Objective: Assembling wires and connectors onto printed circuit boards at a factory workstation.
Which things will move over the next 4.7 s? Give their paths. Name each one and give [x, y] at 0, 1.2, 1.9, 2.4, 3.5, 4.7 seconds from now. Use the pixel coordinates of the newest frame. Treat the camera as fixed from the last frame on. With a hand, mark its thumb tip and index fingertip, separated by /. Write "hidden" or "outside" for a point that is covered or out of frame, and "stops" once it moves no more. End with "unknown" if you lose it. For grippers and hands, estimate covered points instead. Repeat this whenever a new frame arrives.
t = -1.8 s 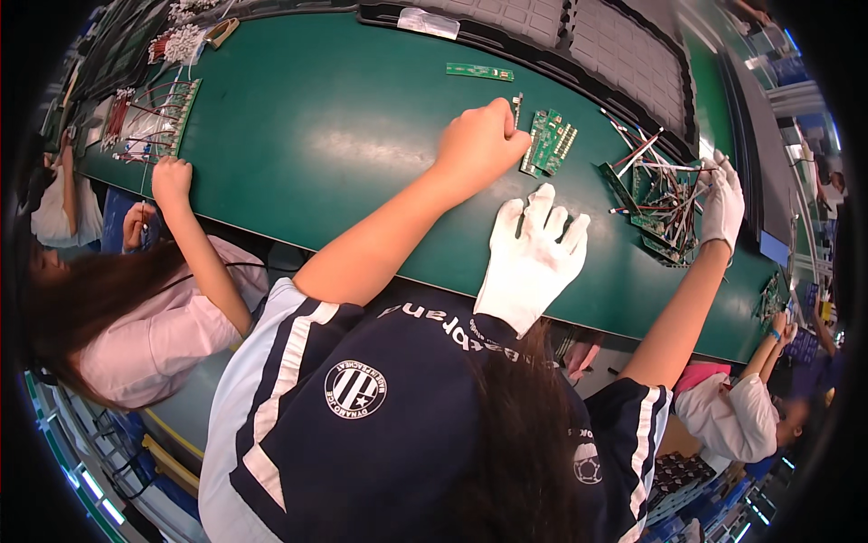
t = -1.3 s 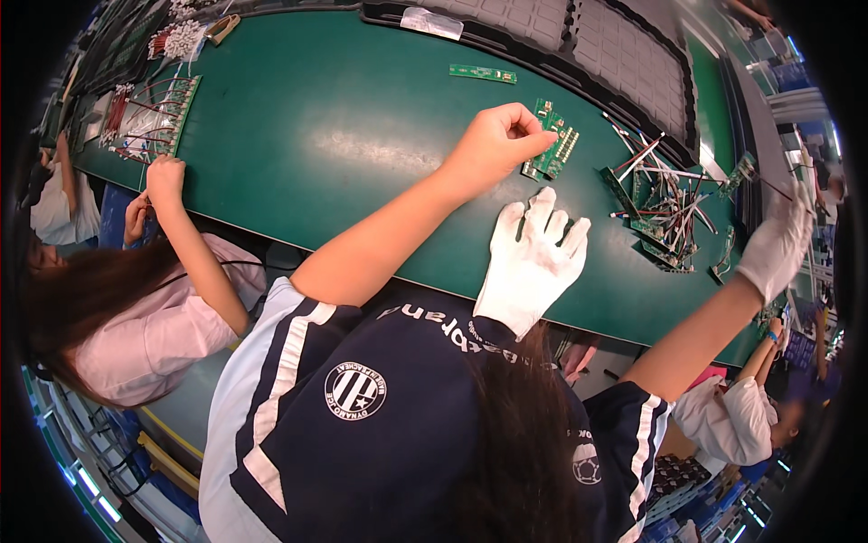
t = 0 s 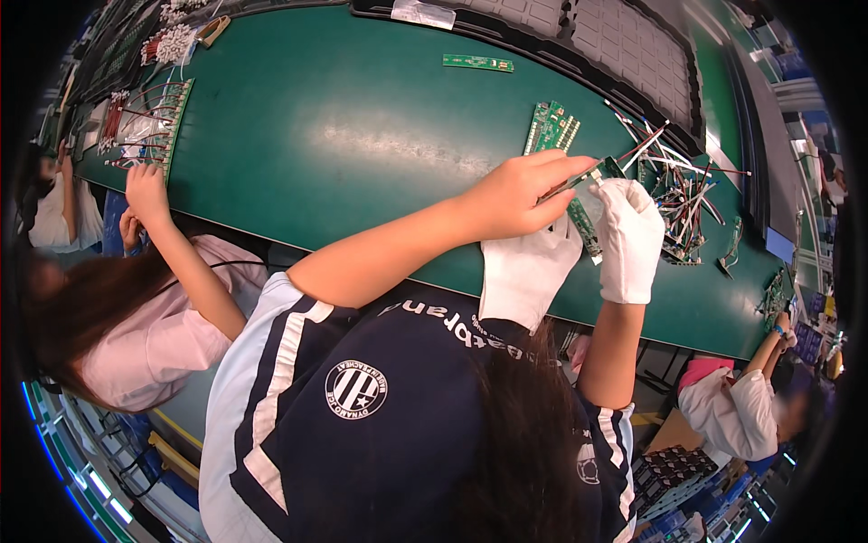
narrow green circuit board: [575, 181] [567, 179] [555, 189] [572, 186] [567, 196] [569, 195]
green circuit board with wires and ribbon cable: [585, 227] [578, 220] [584, 226] [585, 222] [592, 240] [579, 249]
left hand: [566, 195]/[592, 163] [561, 192]/[573, 174] [568, 166]/[570, 187] [569, 185]/[570, 195] [571, 174]/[572, 180] [568, 165]/[570, 183]
right hand: [606, 187]/[598, 191] [587, 185]/[579, 194] [655, 233]/[642, 237] [638, 208]/[626, 202] [608, 209]/[600, 213] [594, 203]/[583, 203]

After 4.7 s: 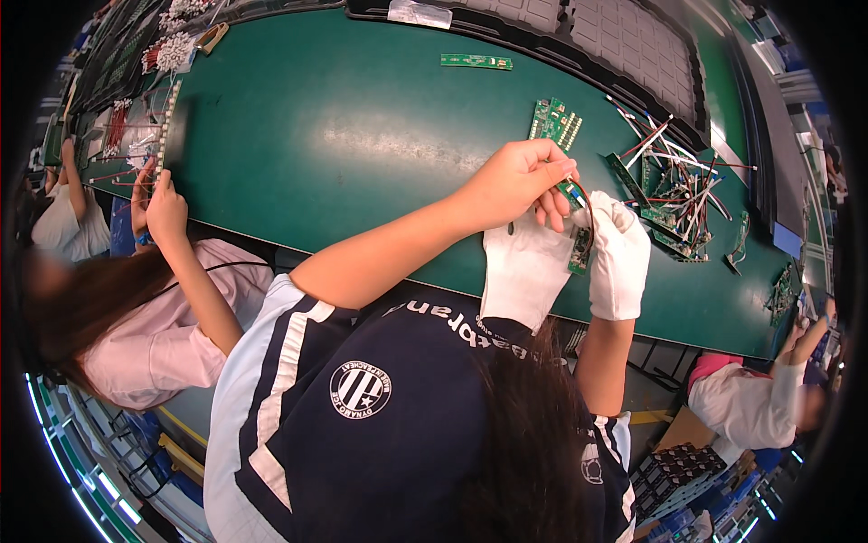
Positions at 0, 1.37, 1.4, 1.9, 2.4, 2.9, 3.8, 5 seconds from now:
narrow green circuit board: [571, 193] [559, 183] [559, 182] [604, 205] [663, 265] stops
green circuit board with wires and ribbon cable: [580, 248] [574, 256] [575, 256] [603, 259] [683, 303] stops
narrow green circuit board: hidden hidden hidden hidden [520, 120] [511, 118] [562, 142] [575, 169]
green circuit board with wires and ribbon cable: hidden hidden hidden hidden hidden [728, 152] [614, 230] [585, 234]
left hand: [568, 163]/[571, 181] [566, 193]/[566, 178] [566, 190]/[565, 175] [566, 181]/[572, 148] [529, 131]/[521, 109] [508, 125]/[496, 117] [555, 162]/[555, 138] [566, 181]/[573, 162]
right hand: [596, 201]/[585, 201] [579, 206]/[573, 204] [581, 206]/[574, 204] [631, 240]/[625, 237] [733, 274]/[733, 263] [741, 145]/[734, 137] [645, 200]/[637, 187] [597, 178]/[583, 181]

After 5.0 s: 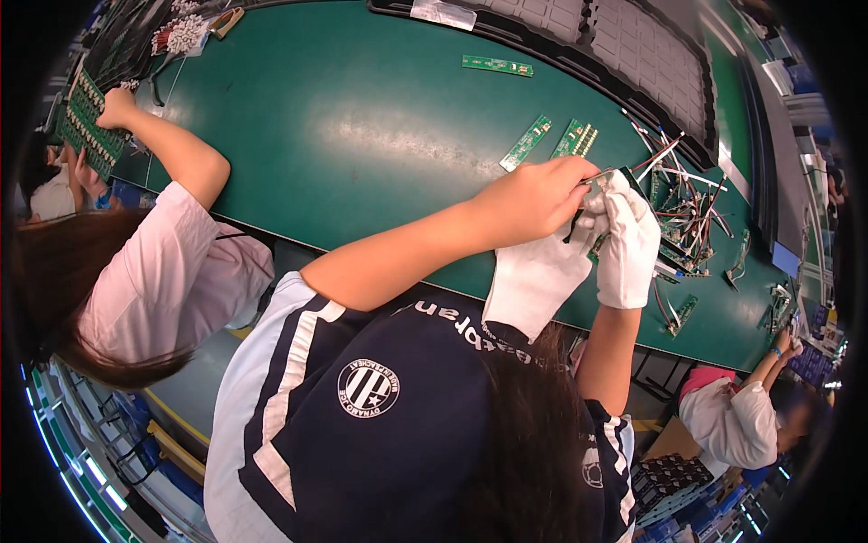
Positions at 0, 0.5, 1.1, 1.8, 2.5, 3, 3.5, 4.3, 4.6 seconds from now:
narrow green circuit board: [591, 181] [582, 195] [567, 181] [561, 180] [559, 179] [565, 176] [582, 194] [583, 200] [583, 201]
green circuit board with wires and ribbon cable: [597, 244] [592, 247] [600, 242] [612, 235] [605, 242] [603, 239] [615, 221] [592, 266] [592, 267]
left hand: [582, 192]/[590, 174] [574, 202]/[584, 187] [572, 178]/[576, 180] [577, 176]/[577, 175] [573, 170]/[574, 173] [570, 171]/[571, 174] [581, 212]/[582, 197] [581, 192]/[589, 193] [582, 196]/[592, 198]
right hand: [612, 190]/[598, 193] [603, 184]/[590, 194] [618, 211]/[627, 196] [615, 246]/[634, 218] [593, 229]/[621, 202] [636, 239]/[621, 229] [629, 219]/[634, 213] [609, 224]/[593, 219] [606, 225]/[592, 222]

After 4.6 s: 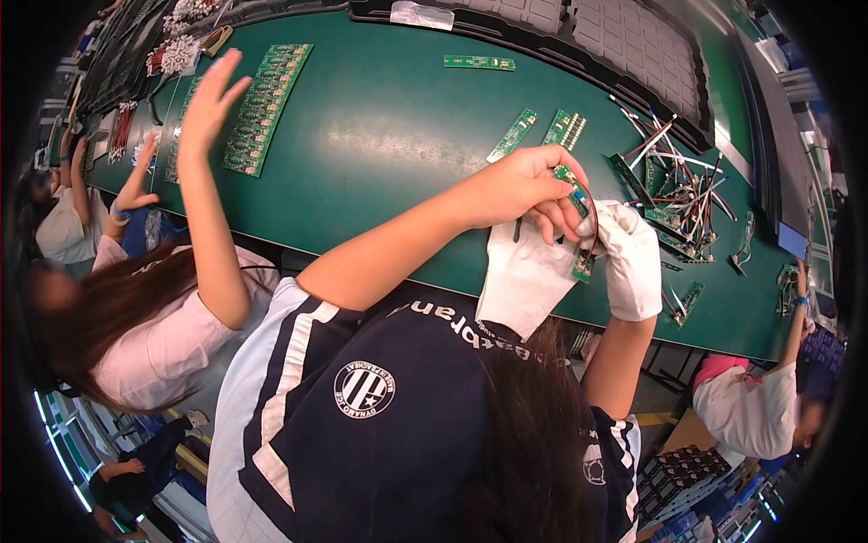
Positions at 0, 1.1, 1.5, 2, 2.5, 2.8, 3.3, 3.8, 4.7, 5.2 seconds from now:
narrow green circuit board: [572, 191] [570, 192] [571, 192] [555, 187] [554, 187] [567, 196] stops
left hand: [571, 186]/[582, 187] [571, 190]/[580, 191] [571, 193]/[583, 192] [564, 200]/[570, 195] [563, 201]/[568, 197] [566, 207]/[581, 198] [565, 207]/[581, 198] [567, 197]/[573, 191] [558, 198]/[579, 193] [557, 199]/[579, 196]
right hand: [598, 214]/[583, 212] [594, 209]/[582, 215] [590, 208]/[582, 214] [578, 206]/[571, 219] [577, 200]/[569, 226] [592, 205]/[580, 224] [598, 217]/[586, 221] [592, 218]/[583, 220] [594, 212]/[581, 214] [591, 209]/[578, 216]

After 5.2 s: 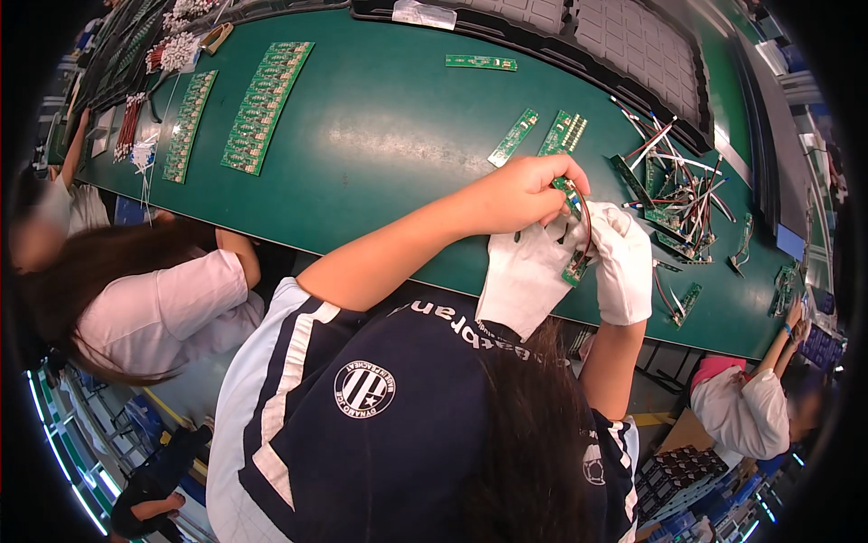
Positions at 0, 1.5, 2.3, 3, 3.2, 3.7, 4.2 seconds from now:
green circuit board with wires and ribbon cable: [578, 263] [578, 266] [697, 285] hidden hidden hidden hidden
narrow green circuit board: [514, 137] [514, 137] [521, 126] [526, 126] [540, 129] [563, 137] [568, 152]
left hand: [558, 199]/[580, 197] [565, 213]/[582, 191] [511, 140]/[493, 130] [526, 149]/[511, 141] [534, 151]/[525, 142] [557, 156]/[563, 136] [560, 170]/[576, 139]
right hand: [593, 209]/[579, 216] [589, 216]/[577, 221] [736, 255]/[737, 243] [657, 112]/[672, 129] [665, 124]/[667, 135] [631, 158]/[615, 140] [591, 161]/[587, 171]

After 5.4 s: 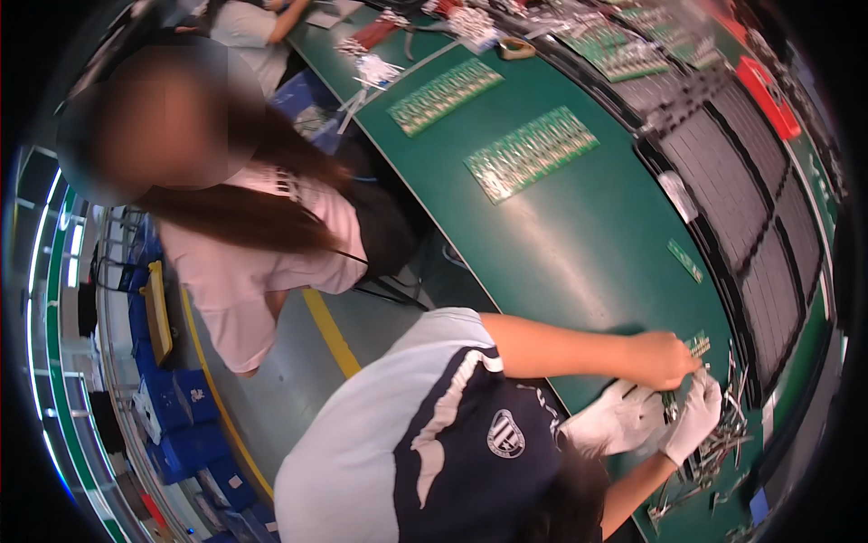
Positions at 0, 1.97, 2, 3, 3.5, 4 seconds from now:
left hand: [675, 375]/[692, 363] [682, 379]/[696, 366] [683, 380]/[697, 367] [661, 397]/[692, 366] [674, 389]/[687, 375] [673, 372]/[678, 367]
right hand: [702, 374]/[698, 373] [708, 384]/[691, 386] [707, 385]/[691, 387] [702, 382]/[693, 399] [706, 382]/[695, 387] [691, 373]/[685, 367]

